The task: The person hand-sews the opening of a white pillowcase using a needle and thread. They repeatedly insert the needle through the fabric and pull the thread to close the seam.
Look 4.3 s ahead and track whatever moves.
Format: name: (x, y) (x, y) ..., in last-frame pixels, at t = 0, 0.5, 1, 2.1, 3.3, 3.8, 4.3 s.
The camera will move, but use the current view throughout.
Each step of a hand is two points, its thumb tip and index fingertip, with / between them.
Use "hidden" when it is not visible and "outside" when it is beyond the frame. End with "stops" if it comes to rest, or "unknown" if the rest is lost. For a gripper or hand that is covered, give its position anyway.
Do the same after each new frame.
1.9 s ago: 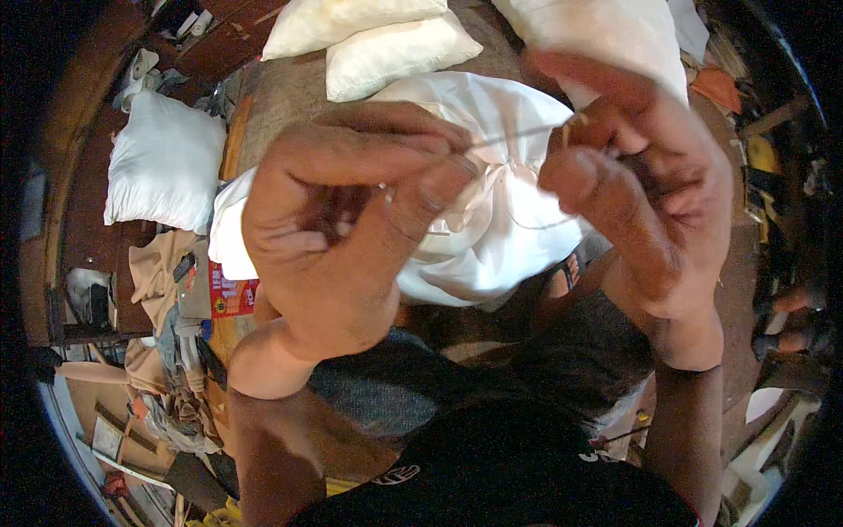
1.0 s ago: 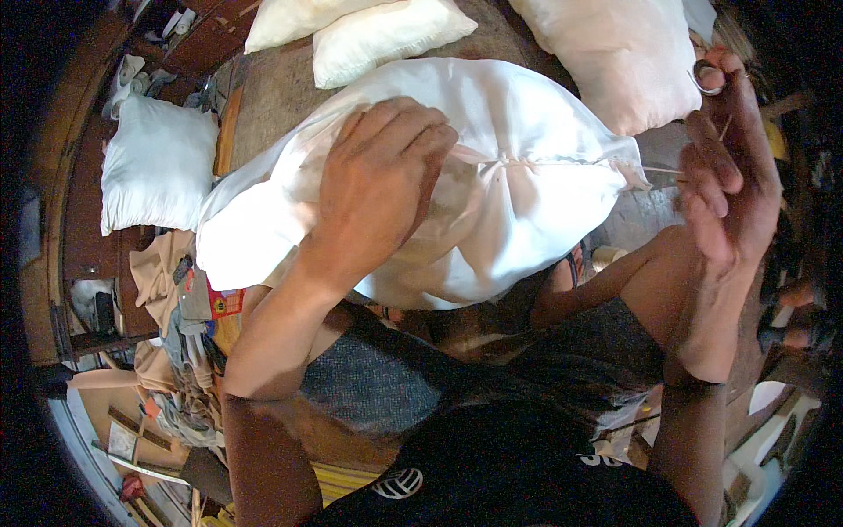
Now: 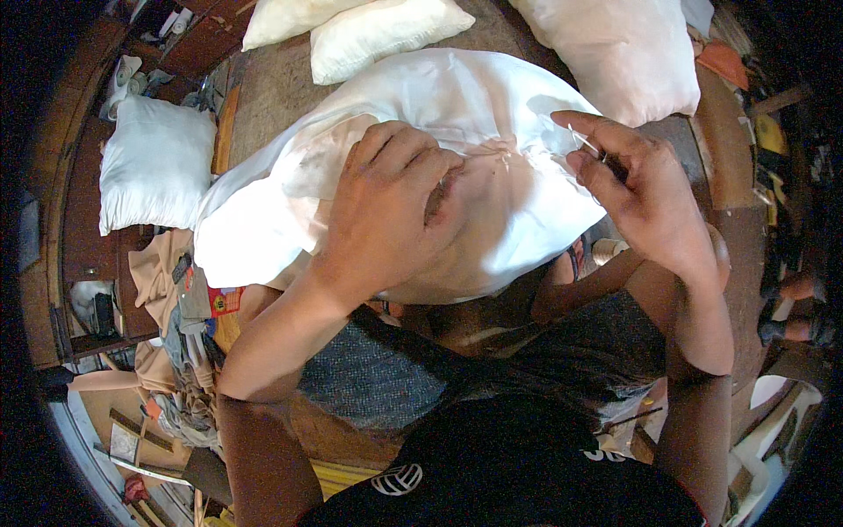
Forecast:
sewing needle with thread: (589, 142) (602, 143) (601, 146) (583, 139) (545, 127) stops
left hand: (444, 183)/(451, 169) (454, 182)/(446, 166) (453, 179)/(452, 167) (452, 182)/(445, 168) (438, 156)/(444, 132) (426, 150)/(440, 128) (448, 174)/(448, 160)
right hand: (585, 160)/(563, 124) (593, 158)/(577, 130) (587, 161)/(577, 138) (562, 154)/(549, 125) (543, 126)/(532, 119) (548, 125)/(535, 118) (550, 115)/(535, 112)

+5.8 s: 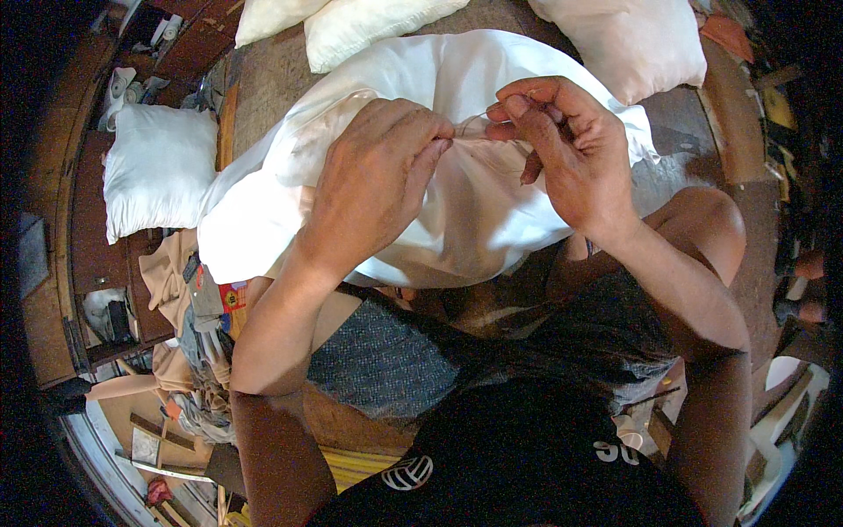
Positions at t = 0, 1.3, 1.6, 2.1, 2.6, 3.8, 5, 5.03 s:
sewing needle with thread: (495, 112) (495, 117) (493, 112) (516, 92) (504, 101) (476, 121) (549, 89) (559, 87)
right hand: (515, 96)/(499, 99) (510, 96)/(489, 108) (514, 90)/(496, 101) (524, 92)/(504, 91) (523, 88)/(499, 94) (533, 94)/(516, 73) (539, 94)/(519, 84) (540, 91)/(519, 80)

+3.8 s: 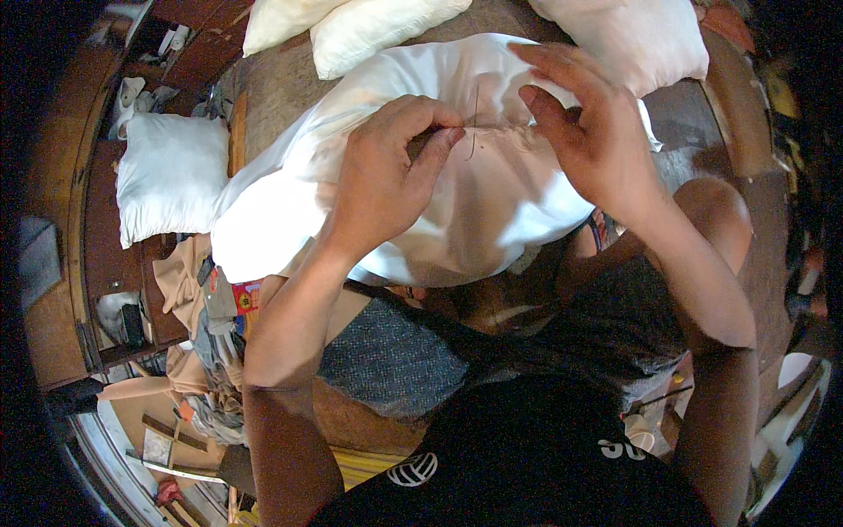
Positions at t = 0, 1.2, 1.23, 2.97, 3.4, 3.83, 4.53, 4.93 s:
sewing needle with thread: (474, 121) (543, 87) (553, 85) (486, 110) (485, 111) (485, 114) (496, 98) (491, 107)
right hand: (528, 93)/(511, 74) (531, 93)/(512, 83) (532, 89)/(512, 80) (483, 113)/(474, 114) (488, 108)/(473, 117) (492, 105)/(475, 113) (502, 92)/(482, 97) (497, 97)/(478, 102)

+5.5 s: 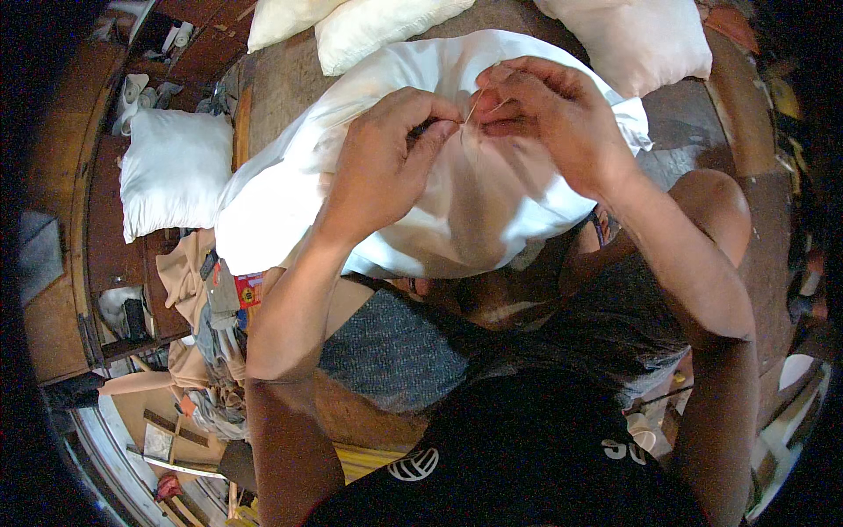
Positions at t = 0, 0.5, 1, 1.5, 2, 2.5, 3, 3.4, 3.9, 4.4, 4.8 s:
sewing needle with thread: (472, 109) (470, 125) (446, 133) (438, 393) (552, 104) (605, 78) stops
left hand: (449, 126)/(450, 120) (454, 131)/(454, 123) (451, 129)/(452, 117) (453, 120)/(452, 112) (446, 122)/(445, 113) (454, 138)/(447, 118) (462, 148)/(465, 133) (478, 158)/(467, 136) (481, 137)/(473, 124) (469, 129)/(461, 119) (463, 115)/(467, 96)
right hand: (497, 78)/(477, 88) (482, 128)/(476, 114) (473, 183)/(455, 150) (438, 410)/(418, 401) (554, 105)/(554, 93) (606, 78)/(609, 79) (602, 87)/(605, 80) (598, 86)/(602, 80) (602, 84)/(607, 77) stops

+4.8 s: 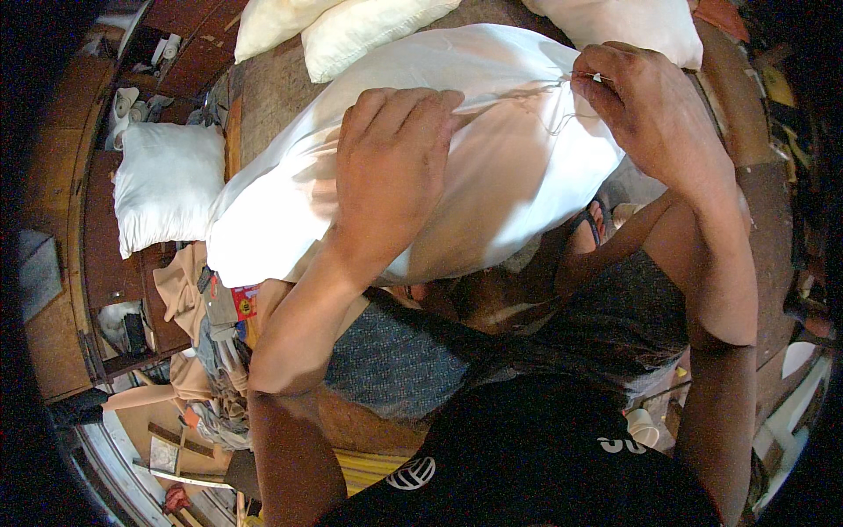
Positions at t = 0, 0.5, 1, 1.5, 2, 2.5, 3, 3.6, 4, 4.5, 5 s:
sewing needle with thread: (589, 76) (590, 78) (592, 78) (585, 89) (568, 54) (525, 80) (509, 88) (506, 93) (505, 98) (496, 112) (489, 113)
left hand: (446, 125)/(448, 105) (462, 138)/(465, 123) (462, 133)/(459, 122) (452, 128)/(453, 108) (436, 150)/(456, 131) (453, 141)/(451, 125) (442, 137)/(447, 120) (442, 135)/(448, 124) (444, 136)/(448, 126) (449, 136)/(449, 124) (451, 129)/(447, 121)
right hand: (590, 83)/(597, 74) (588, 83)/(595, 78) (592, 83)/(599, 78) (587, 88)/(588, 81) (580, 72)/(550, 32) (529, 77)/(501, 65) (525, 75)/(501, 82) (518, 86)/(499, 86) (515, 91)/(498, 93) (500, 112)/(489, 115) (505, 103)/(488, 104)

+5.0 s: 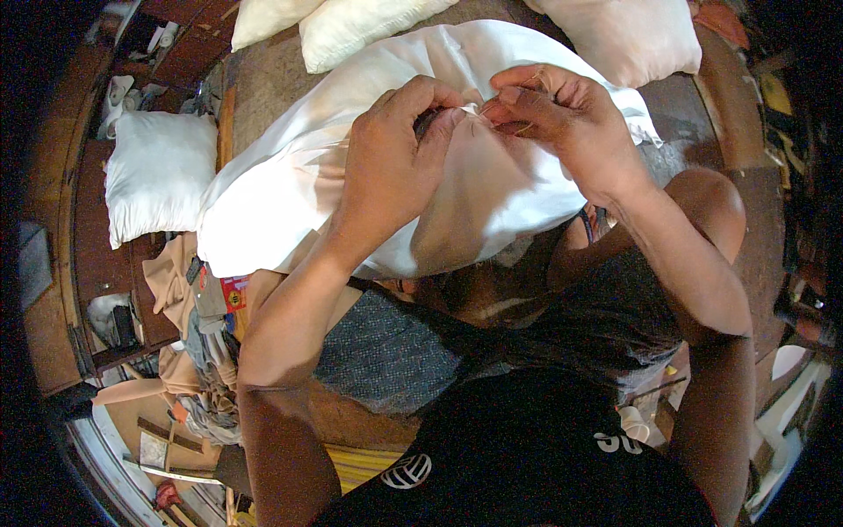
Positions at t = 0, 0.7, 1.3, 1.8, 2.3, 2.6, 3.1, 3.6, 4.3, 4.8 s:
sewing needle with thread: (493, 101) (502, 90) (508, 84) (511, 84) (508, 82) (502, 90) (502, 91) (497, 97) (488, 109) (482, 119)
left hand: (453, 116)/(449, 108) (456, 119)/(449, 110) (457, 118)/(448, 110) (456, 119)/(449, 110) (451, 122)/(448, 114) (449, 122)/(447, 114) (440, 122)/(437, 115) (435, 128)/(444, 118) (446, 124)/(449, 113) (440, 128)/(443, 119)
right hand: (510, 91)/(491, 92) (516, 82)/(498, 83) (527, 72)/(502, 80) (534, 68)/(511, 80) (528, 71)/(510, 77) (519, 81)/(504, 85) (511, 100)/(508, 87) (510, 84)/(500, 91) (508, 90)/(489, 101) (496, 106)/(478, 115)

